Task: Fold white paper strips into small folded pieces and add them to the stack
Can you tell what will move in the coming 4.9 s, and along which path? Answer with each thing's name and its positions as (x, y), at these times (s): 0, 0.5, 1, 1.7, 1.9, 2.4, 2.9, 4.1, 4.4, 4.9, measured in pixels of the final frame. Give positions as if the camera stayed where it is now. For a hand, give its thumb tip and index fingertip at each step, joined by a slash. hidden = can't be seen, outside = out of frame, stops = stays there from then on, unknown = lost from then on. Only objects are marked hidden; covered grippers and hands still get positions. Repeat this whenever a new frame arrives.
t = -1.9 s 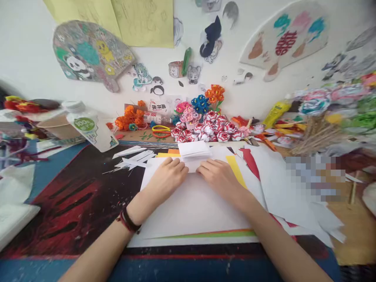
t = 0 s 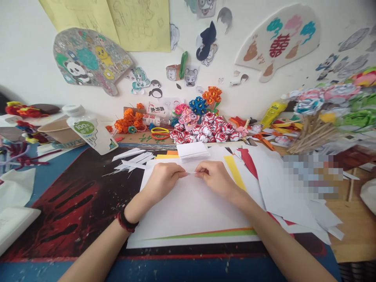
narrow folded white paper piece: (192, 173) (192, 172) (191, 168) (184, 160) (149, 146) hidden hidden hidden hidden hidden
creased white paper strip: (192, 149) (192, 149) (192, 149) (192, 149) (192, 149) (192, 149) (192, 153) (197, 158) (195, 159) (185, 177)
left hand: (185, 173)/(186, 176) (183, 172)/(185, 176) (178, 169)/(183, 172) (168, 161)/(171, 165) (141, 150)/(141, 150) (161, 155)/(164, 150) (180, 160)/(182, 158) (187, 170)/(196, 162) (188, 163)/(188, 162) (189, 164)/(190, 168)
right hand: (199, 172)/(197, 176) (212, 176)/(203, 175) (210, 170)/(201, 171) (204, 162)/(199, 168) (204, 161)/(199, 165) (205, 160)/(199, 155) (204, 162)/(196, 159) (197, 161)/(194, 165) (195, 164)/(193, 171) (195, 165)/(194, 166)

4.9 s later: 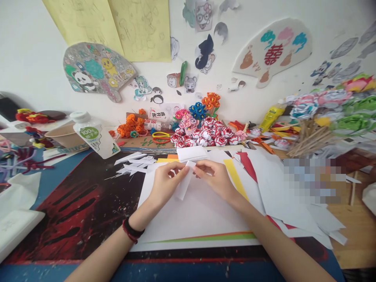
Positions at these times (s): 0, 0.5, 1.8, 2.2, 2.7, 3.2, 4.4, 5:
creased white paper strip: (185, 180) (186, 181) (190, 191) (191, 189) (190, 192) (190, 191) (207, 164) (203, 169)
left hand: (188, 167)/(190, 171) (190, 168)/(190, 173) (190, 169)/(190, 179) (191, 169)/(191, 179) (192, 172)/(191, 180) (194, 173)/(194, 180) (186, 166)/(183, 181) (192, 171)/(190, 181)
right hand: (194, 168)/(193, 169) (196, 169)/(193, 171) (195, 173)/(200, 179) (198, 170)/(201, 176) (195, 171)/(194, 174) (197, 168)/(197, 171) (219, 149)/(217, 152) (213, 152)/(212, 156)

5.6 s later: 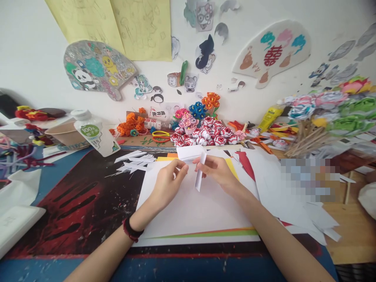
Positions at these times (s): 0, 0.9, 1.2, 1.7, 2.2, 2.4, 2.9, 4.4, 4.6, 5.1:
creased white paper strip: (200, 172) (190, 181) (195, 179) (195, 177) (196, 177) (197, 178) (199, 180) (199, 181) (200, 179) (200, 176)
right hand: (197, 166)/(194, 163) (190, 175)/(189, 180) (192, 174)/(193, 181) (193, 173)/(201, 181) (194, 171)/(193, 178) (193, 172)/(194, 180) (192, 174)/(191, 177) (192, 174)/(194, 181) (193, 172)/(193, 178) (192, 170)/(193, 176)

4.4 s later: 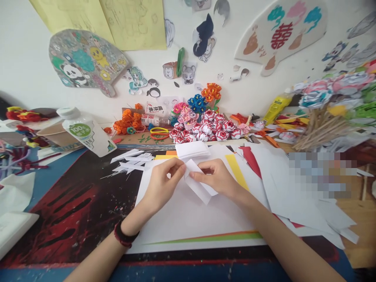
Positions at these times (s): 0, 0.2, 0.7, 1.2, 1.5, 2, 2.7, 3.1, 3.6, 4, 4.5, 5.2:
creased white paper strip: (200, 181) (200, 179) (201, 175) (203, 179) (201, 181) (198, 157) (191, 154) (187, 156) (189, 156) (186, 161) (182, 159) (177, 158)
left hand: (185, 165)/(185, 172) (186, 163)/(185, 173) (187, 165)/(184, 176) (189, 168)/(187, 174) (187, 168)/(185, 172) (182, 161)/(180, 164) (191, 170)/(187, 176) (190, 170)/(185, 177) (188, 174)/(183, 154) (188, 166)/(182, 156) (187, 167)/(186, 169) (187, 167)/(185, 173)
right hand: (191, 173)/(194, 180) (192, 171)/(193, 177) (192, 168)/(193, 174) (194, 170)/(205, 180) (193, 174)/(209, 182) (193, 166)/(194, 172) (193, 169)/(197, 178) (196, 163)/(198, 179) (195, 165)/(198, 175) (191, 172)/(196, 180) (190, 175)/(194, 181) (191, 172)/(191, 177)

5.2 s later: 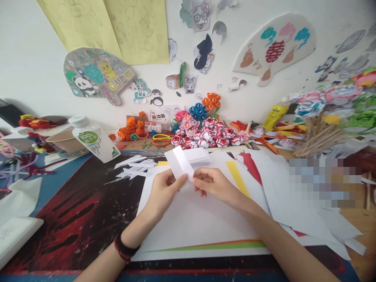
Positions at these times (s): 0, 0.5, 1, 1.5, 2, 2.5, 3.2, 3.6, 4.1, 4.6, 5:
creased white paper strip: (180, 164) (188, 169) (192, 166) (186, 160) (197, 159) (204, 168) (200, 162) stops
left hand: (189, 173)/(187, 180) (189, 172)/(188, 183) (184, 182)/(195, 182) (187, 176)/(187, 175) (187, 174)/(186, 171) (187, 173)/(188, 176) (191, 175)/(189, 180) (190, 175)/(189, 180) (191, 176)/(189, 183) (187, 174)/(187, 182) (188, 174)/(189, 183)
right hand: (193, 179)/(193, 183) (192, 181)/(193, 187) (201, 175)/(204, 183) (197, 173)/(197, 180) (195, 178)/(191, 174) (190, 185)/(191, 178) (193, 177)/(192, 178) (193, 180)/(193, 180) stops

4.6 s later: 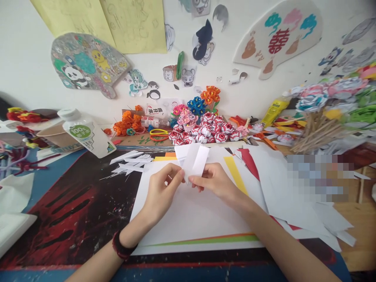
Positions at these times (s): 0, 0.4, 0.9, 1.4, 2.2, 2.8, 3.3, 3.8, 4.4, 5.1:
creased white paper strip: (196, 163) (196, 161) (195, 162) (195, 161) (199, 160) (197, 164) (197, 165) (188, 187) (190, 186) (193, 182)
left hand: (184, 171)/(184, 179) (185, 170)/(186, 180) (186, 173)/(186, 180) (185, 172)/(188, 182) (192, 176)/(192, 188) (187, 174)/(185, 188) (187, 174)/(187, 188) (183, 171)/(182, 175) (184, 173)/(187, 175) (186, 171)/(183, 173)
right hand: (190, 179)/(189, 180) (191, 176)/(190, 178) (189, 180)/(189, 178) (190, 177)/(191, 179) (193, 175)/(194, 176) (191, 178)/(192, 179) (197, 163)/(195, 168) (187, 179)/(189, 188) (189, 177)/(191, 183) (187, 180)/(189, 183)

